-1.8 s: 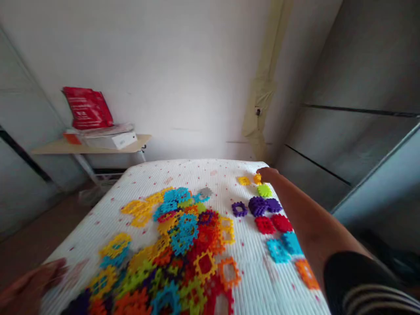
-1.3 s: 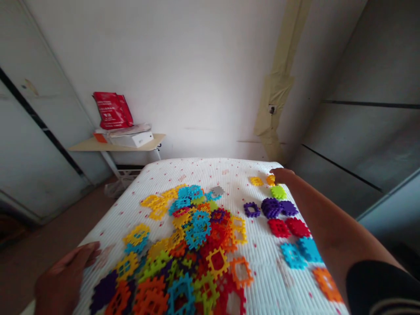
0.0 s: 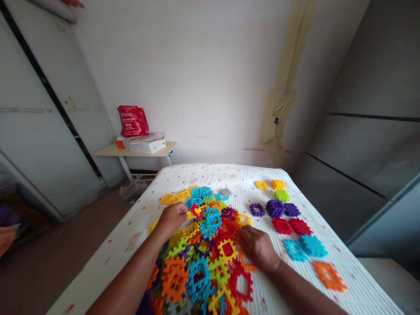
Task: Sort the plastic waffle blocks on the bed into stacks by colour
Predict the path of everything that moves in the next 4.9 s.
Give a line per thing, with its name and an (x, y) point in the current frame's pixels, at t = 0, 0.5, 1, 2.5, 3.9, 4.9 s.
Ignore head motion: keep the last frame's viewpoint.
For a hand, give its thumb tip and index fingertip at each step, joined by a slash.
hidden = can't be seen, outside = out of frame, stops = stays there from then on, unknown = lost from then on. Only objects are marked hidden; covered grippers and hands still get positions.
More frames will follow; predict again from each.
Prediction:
solid yellow waffle block: (190, 214) (185, 215) (186, 222) (276, 183) stops
red square frame block: (197, 211) (192, 212) hidden (186, 224) stops
yellow window grid block: hidden hidden hidden hidden (166, 200) (174, 209)
left hand: (185, 215)/(187, 217) (181, 213)/(183, 215) (183, 215)/(184, 206) (194, 243)/(195, 241) (158, 207)/(165, 199) (170, 208)/(172, 211)
right hand: (242, 235)/(242, 242) (242, 235)/(243, 242) (241, 234)/(238, 236) (277, 184)/(278, 180) (245, 234)/(239, 232) (241, 229)/(236, 228)

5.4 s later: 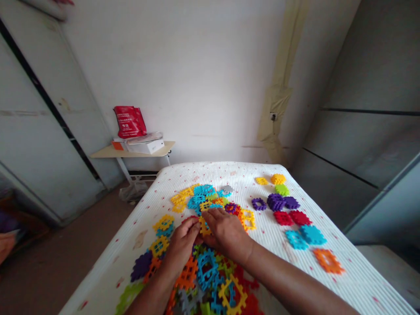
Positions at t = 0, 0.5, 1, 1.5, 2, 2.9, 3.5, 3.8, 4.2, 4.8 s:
yellow window grid block: (205, 226) (245, 176) (259, 178) (257, 179) (259, 180) (263, 180) stops
yellow triangle block: hidden hidden hidden hidden hidden hidden (214, 204) (210, 214) (223, 199) (235, 179)
left hand: (202, 223)/(204, 222) (198, 234)/(199, 228) (199, 239)/(200, 236) (199, 240)/(200, 236) (198, 240)/(201, 230) unknown
right hand: (202, 235)/(201, 219) (247, 185)/(240, 172) (259, 181)/(259, 177) (262, 185)/(256, 179) (263, 185)/(257, 179) (249, 229)/(248, 234) (223, 208)/(218, 202) (217, 222)/(213, 217) (228, 203)/(224, 195) (235, 181)/(236, 178)

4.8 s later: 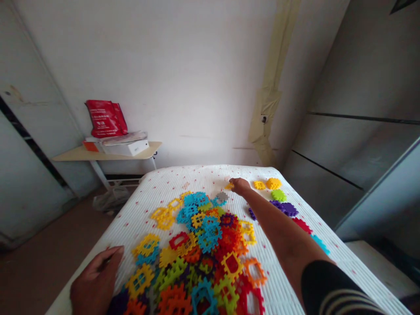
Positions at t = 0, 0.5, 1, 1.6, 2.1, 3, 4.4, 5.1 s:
yellow square frame block: (186, 195) (186, 195) (186, 195) (186, 195) (183, 196) hidden (242, 187) hidden
yellow square frame block: hidden hidden hidden (159, 214) (159, 214) (159, 214) (153, 212) (245, 184)
left hand: (118, 250)/(120, 252) (125, 251)/(125, 252) (128, 251)/(128, 253) (129, 249)/(131, 253) stops
right hand: (230, 188)/(231, 184) (226, 189)/(227, 185) (197, 190)/(196, 187) (189, 196)/(188, 191) (188, 199)/(182, 191) unknown

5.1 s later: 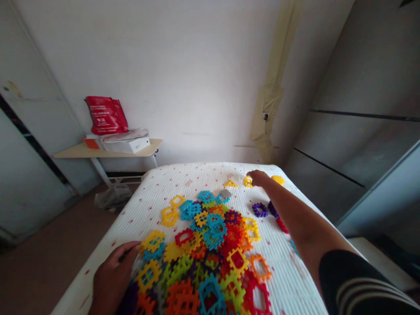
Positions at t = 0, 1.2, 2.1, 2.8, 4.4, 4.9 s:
yellow square frame block: (169, 213) (168, 213) (189, 237) (194, 251) hidden (246, 182)
left hand: (137, 247)/(138, 247) (167, 219)/(171, 205) (182, 248)/(183, 227) (188, 260)/(190, 245) (195, 261)/(196, 247) (194, 263)/(197, 247)
right hand: (249, 182)/(249, 178) (244, 207)/(234, 200) (225, 213)/(215, 210) (201, 259)/(191, 240) unknown

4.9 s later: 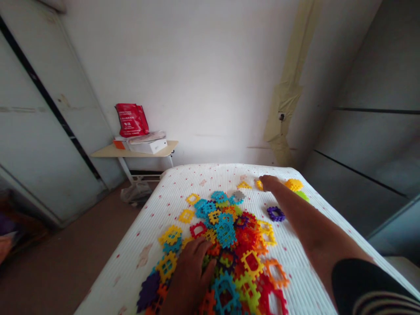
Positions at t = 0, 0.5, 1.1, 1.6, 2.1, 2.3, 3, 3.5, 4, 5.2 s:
yellow square frame block: (193, 199) (193, 199) (193, 199) (194, 198) (194, 198) (189, 195) (228, 239) (229, 243) (231, 246) (225, 252)
left hand: (210, 259)/(212, 244) (210, 258)/(213, 244) (199, 232)/(202, 227) (192, 203)/(192, 196) (195, 200)/(192, 196) (190, 199)/(189, 195) (219, 250)/(225, 243) (216, 251)/(222, 255) (218, 255)/(223, 260) (217, 252)/(215, 255)
right hand: (258, 185)/(259, 180) (257, 230)/(252, 230) (257, 238)/(251, 232) (256, 238)/(250, 233) (257, 237)/(251, 232) (257, 237)/(251, 233) (257, 237)/(252, 233) (241, 263)/(231, 234) (236, 259)/(226, 238) (225, 263)/(221, 239)

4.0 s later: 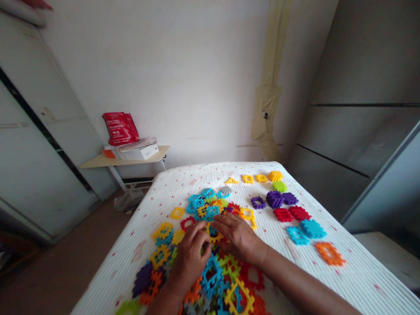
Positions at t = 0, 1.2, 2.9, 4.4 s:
yellow square frame block: (213, 231) (208, 236) hidden (249, 179)
left hand: (203, 241)/(208, 244) (202, 237)/(200, 240) (203, 237)/(205, 241) (208, 229)/(212, 220)
right hand: (219, 242)/(209, 226) (209, 246)/(205, 227) unknown

